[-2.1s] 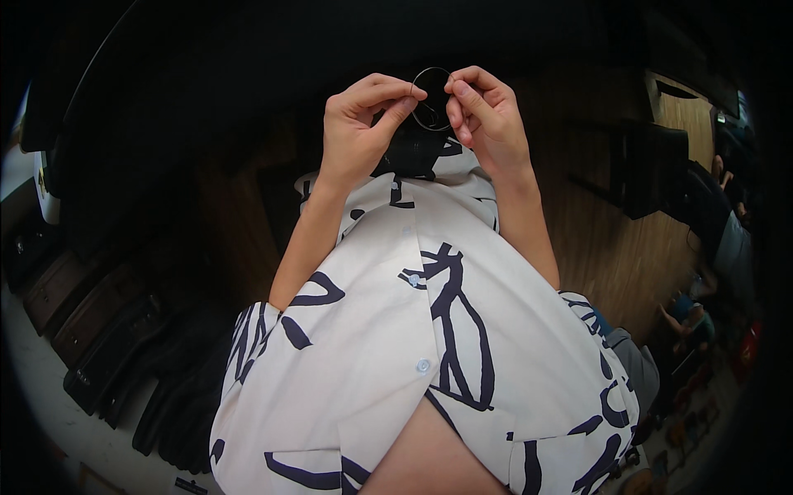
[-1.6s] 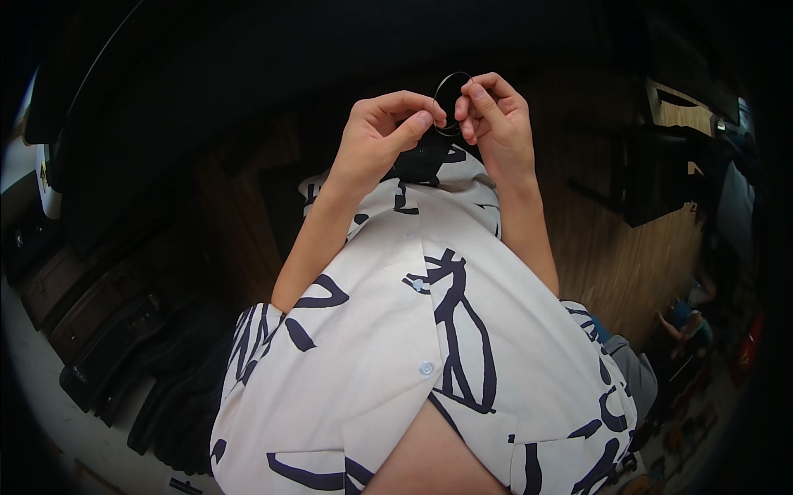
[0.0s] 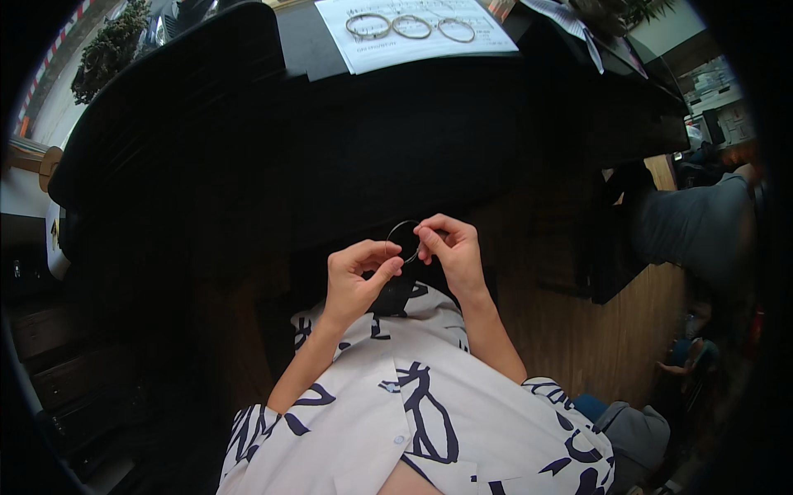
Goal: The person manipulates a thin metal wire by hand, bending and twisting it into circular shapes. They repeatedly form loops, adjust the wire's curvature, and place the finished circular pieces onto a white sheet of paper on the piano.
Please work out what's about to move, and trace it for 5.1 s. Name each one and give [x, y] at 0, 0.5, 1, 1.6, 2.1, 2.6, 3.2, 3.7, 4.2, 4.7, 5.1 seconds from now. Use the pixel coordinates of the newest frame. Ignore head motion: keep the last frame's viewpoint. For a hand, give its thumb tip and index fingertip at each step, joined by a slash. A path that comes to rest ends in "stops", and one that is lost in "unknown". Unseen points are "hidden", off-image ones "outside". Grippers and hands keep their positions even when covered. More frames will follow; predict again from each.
thin silver wire coil: [405, 241] [462, 48] [497, 41] hidden hidden hidden hidden hidden hidden hidden hidden
black piano key cover: [316, 173] [316, 173] [316, 173] [316, 173] [316, 173] [316, 173] [316, 173] [257, 180] [286, 179] [271, 157] [252, 147]
left hand: [399, 261]/[399, 249] [449, 109]/[443, 108] [452, 117]/[445, 122] [445, 109]/[438, 115] [430, 93]/[428, 97] [372, 136]/[375, 103] [242, 200]/[227, 163] [254, 241]/[240, 222] [238, 247]/[229, 231] [226, 197]/[222, 178] [227, 169]/[213, 158]
right hand: [420, 232]/[416, 231] [467, 36]/[463, 34] [494, 24]/[494, 24] [437, 139]/[439, 141] [414, 135]/[422, 116] [407, 123]/[412, 89] [412, 136]/[423, 100] [440, 187]/[462, 137] [456, 188]/[465, 165] [439, 135]/[444, 112] [432, 110]/[436, 87]

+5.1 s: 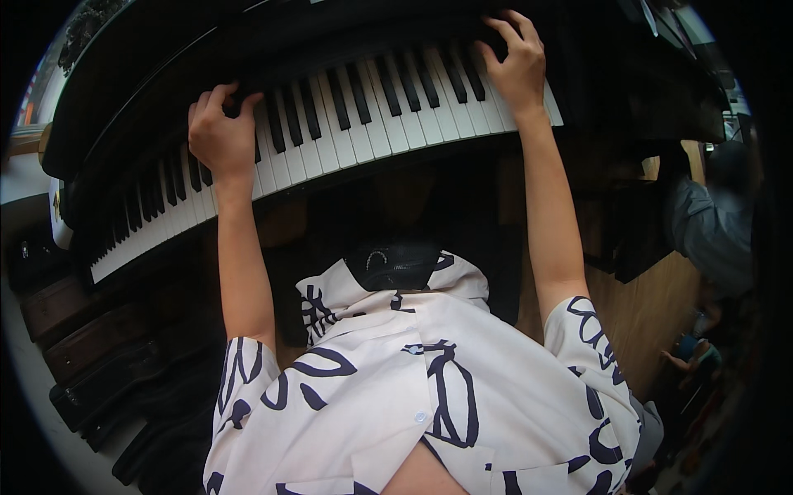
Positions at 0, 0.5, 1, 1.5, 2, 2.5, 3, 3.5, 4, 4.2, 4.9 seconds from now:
black piano key cover: [285, 68] [267, 75] [267, 75] [253, 82] [252, 115] [281, 106] [317, 91] [351, 70] stops
bronze wire string: outside outside outside outside outside outside outside outside outside [445, 72] [499, 67]
left hand: [253, 96]/[236, 86] [295, 188]/[273, 167] [274, 174]/[260, 154] [201, 104]/[204, 106] [206, 149]/[213, 150] [275, 148]/[271, 120] [291, 167]/[294, 147] outside outside [435, 46]/[433, 47] [493, 39]/[495, 34]
right hand: [481, 40]/[486, 17] [462, 148]/[469, 122] [463, 140]/[467, 113] [438, 42]/[437, 16] [442, 77]/[429, 58] [439, 90]/[434, 81] [445, 119]/[444, 119] [414, 151]/[434, 132] [436, 109]/[436, 93] [448, 64]/[445, 44] [512, 56]/[506, 51]

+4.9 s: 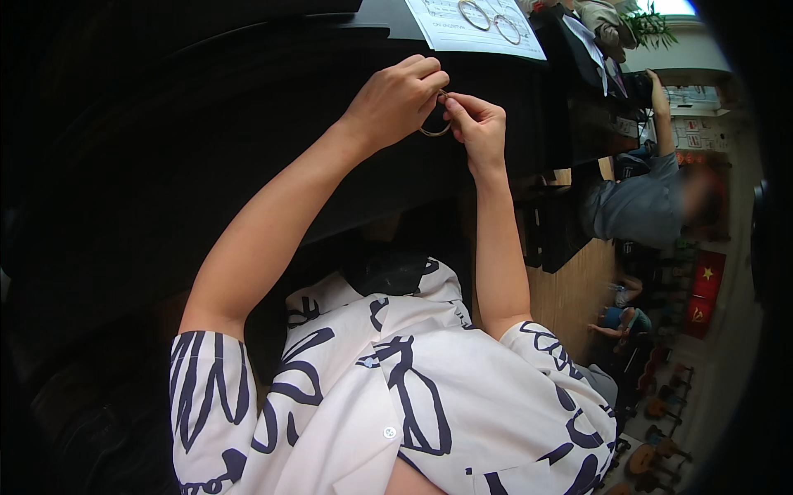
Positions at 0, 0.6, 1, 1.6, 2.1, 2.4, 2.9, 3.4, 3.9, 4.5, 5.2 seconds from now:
bronze wire string: [435, 114] [434, 107] [428, 101] [417, 113] [413, 111] [410, 111] [422, 98] [404, 99] [405, 130] [385, 175] [300, 212]
left hand: [435, 88]/[438, 85] [426, 81]/[430, 86] [413, 83]/[417, 80] [406, 98]/[414, 92] [406, 99]/[420, 86] [396, 103]/[409, 95] [379, 65]/[382, 62] [353, 127]/[359, 119] [383, 128]/[370, 108] [199, 223]/[241, 204] [197, 278]/[206, 275]
right hand: [446, 100]/[441, 95] [455, 101]/[450, 95] [446, 98]/[441, 92] [432, 103]/[426, 98] [429, 103]/[425, 102] [426, 106]/[422, 106] [435, 98]/[433, 105] [427, 97]/[424, 108] [396, 124]/[399, 124] [460, 218]/[439, 223] outside

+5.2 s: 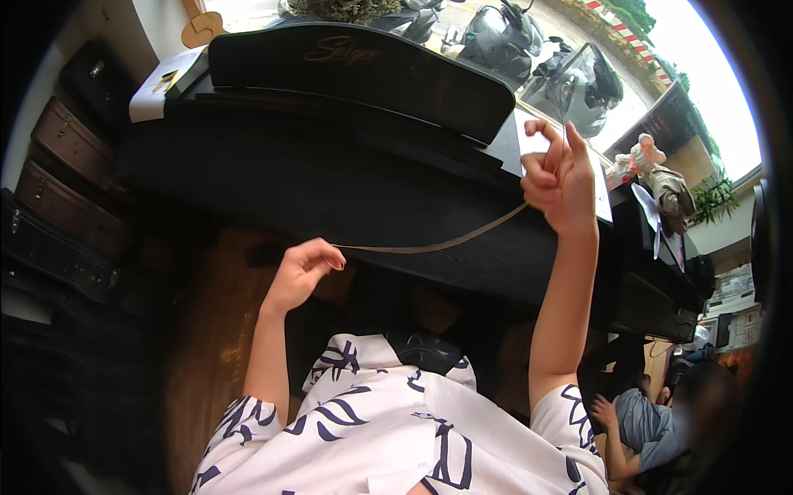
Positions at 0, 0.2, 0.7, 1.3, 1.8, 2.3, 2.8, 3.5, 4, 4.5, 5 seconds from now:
bronze wire string: [452, 241] [467, 222] [433, 169] [456, 169] [440, 14] [567, 109] [489, 80] [461, 72] [459, 75] [426, 65] [441, 83]
left hand: [333, 261]/[342, 263] [366, 292]/[376, 286] [366, 240]/[370, 233] [364, 296]/[364, 300] [154, 52]/[153, 67] [418, 5]/[413, 10] outside [381, 97]/[392, 90] [402, 162]/[394, 154] [389, 149]/[384, 149] [368, 163]/[354, 154]
right hand: [568, 118]/[532, 133] [554, 55]/[529, 59] [484, 44]/[481, 38] [533, 43]/[515, 37] [600, 100]/[599, 102] [587, 263]/[565, 291] [500, 124]/[484, 134] [466, 112]/[446, 117] [449, 119]/[426, 125] [488, 152]/[483, 149] [543, 192]/[553, 181]

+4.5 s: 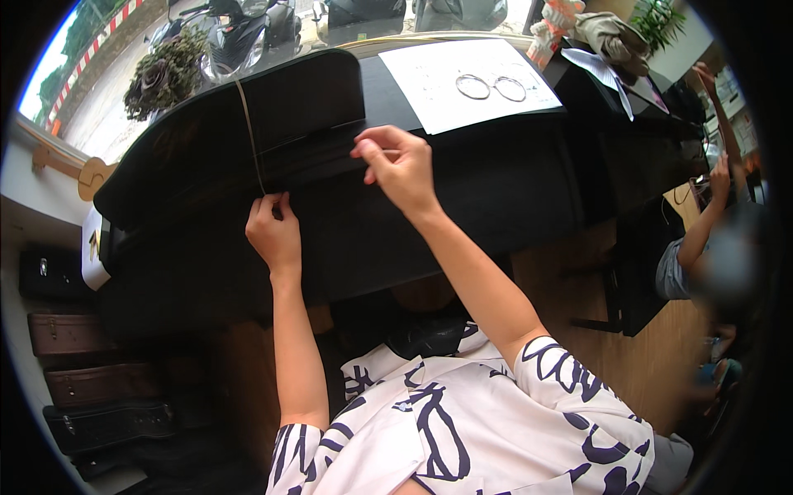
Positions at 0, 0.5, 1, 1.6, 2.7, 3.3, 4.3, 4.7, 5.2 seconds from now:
bronze wire string: [245, 111] [272, 113] [272, 113] [272, 113] [272, 113] hidden hidden hidden hidden
bronze wire string: [472, 85] [472, 85] [469, 113] [469, 213] [451, 231] [458, 249] [438, 269] [442, 254] [451, 258]
left hand: [285, 193]/[281, 195] [276, 218]/[258, 223] [343, 232]/[338, 228] [452, 228]/[452, 215] [434, 229]/[433, 218] [448, 234]/[459, 227] [431, 253]/[432, 254] [429, 243]/[428, 238] [445, 253]/[445, 250]
right hand: [360, 143]/[357, 140] [458, 128]/[463, 108] [472, 123]/[466, 113] [478, 204]/[470, 194] [461, 221]/[464, 229] [466, 236]/[459, 242] [447, 251]/[441, 253] [451, 239]/[446, 250] [464, 244]/[456, 245]

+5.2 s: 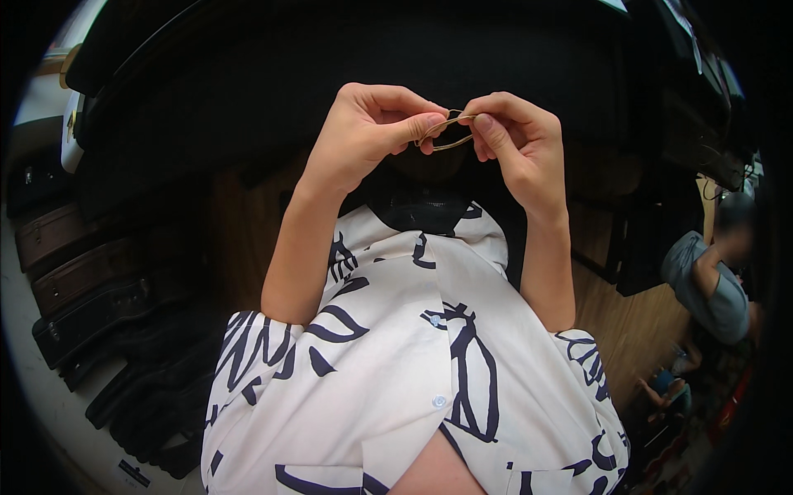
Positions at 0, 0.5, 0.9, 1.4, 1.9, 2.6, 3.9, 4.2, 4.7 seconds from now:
bronze wire string: [446, 131] [462, 122] [468, 95] [448, 106] [443, 109] [445, 97] [410, 110] [416, 128] [412, 132]
left hand: [441, 121]/[444, 117] [447, 117]/[451, 95] [418, 98]/[414, 89] [436, 117]/[436, 108] [430, 126]/[427, 87] [394, 103]/[396, 93] [389, 95]/[402, 86] [403, 109]/[408, 96] [406, 122]/[406, 98]
right hand: [474, 117]/[462, 114] [486, 101]/[474, 110] [506, 80]/[489, 80] [480, 85]/[468, 97] [473, 90]/[470, 106] [475, 92]/[481, 112] [449, 103]/[434, 114] [425, 127]/[419, 135] [437, 120]/[429, 133]

